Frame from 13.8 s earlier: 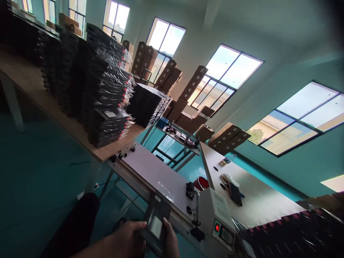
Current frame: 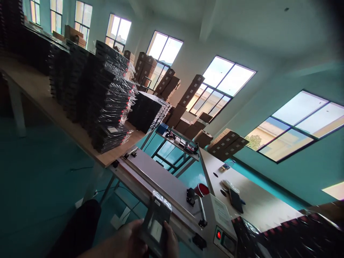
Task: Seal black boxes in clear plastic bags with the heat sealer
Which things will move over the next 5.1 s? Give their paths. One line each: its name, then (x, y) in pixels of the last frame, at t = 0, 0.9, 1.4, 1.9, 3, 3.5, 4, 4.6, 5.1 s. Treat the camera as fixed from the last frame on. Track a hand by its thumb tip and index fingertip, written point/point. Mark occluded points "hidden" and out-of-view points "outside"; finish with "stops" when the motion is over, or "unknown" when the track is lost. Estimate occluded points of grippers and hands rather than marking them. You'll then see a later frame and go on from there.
black box in clear bag: (156, 226) (158, 221) (156, 240) outside (254, 237) (275, 252) stops
black box in clear bag: (113, 131) (113, 131) (113, 131) (113, 131) hidden (140, 192) outside outside outside
left hand: (146, 218)/(150, 227) (152, 223)/(155, 230) (150, 246)/(148, 247) outside unknown
right hand: (164, 219)/(159, 225) (165, 190)/(164, 191) unknown

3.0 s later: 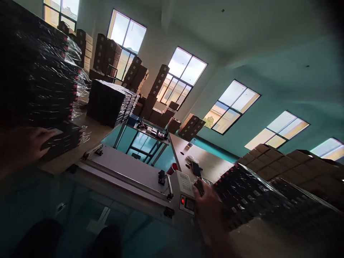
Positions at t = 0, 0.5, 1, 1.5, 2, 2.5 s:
black box in clear bag: (203, 191) (215, 195) stops
black box in clear bag: hidden (100, 189) (107, 255) outside (110, 253) hidden
right hand: (193, 186)/(198, 180) (119, 199)/(111, 183) outside/(109, 244) (119, 235)/(113, 236) (125, 238)/(122, 225) unknown

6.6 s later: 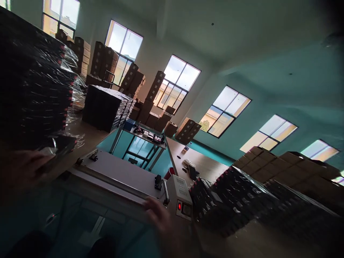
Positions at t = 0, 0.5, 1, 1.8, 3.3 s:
black box in clear bag: hidden (108, 252) outside outside (123, 226)
right hand: (151, 211)/(149, 200) (120, 229)/(115, 222) (111, 254)/(110, 239) (135, 233)/(133, 236) (133, 211)/(129, 217)

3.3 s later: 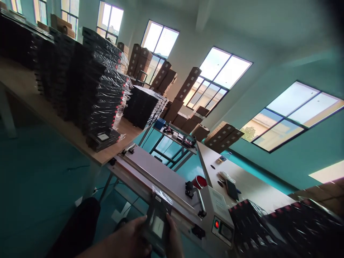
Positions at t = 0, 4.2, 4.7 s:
black box in clear bag: (104, 137) (143, 242) (147, 243)
left hand: (148, 214)/(153, 227) (152, 214)/(150, 221) (158, 209)/(152, 216)
right hand: (166, 212)/(161, 216) (159, 225)/(151, 224) unknown

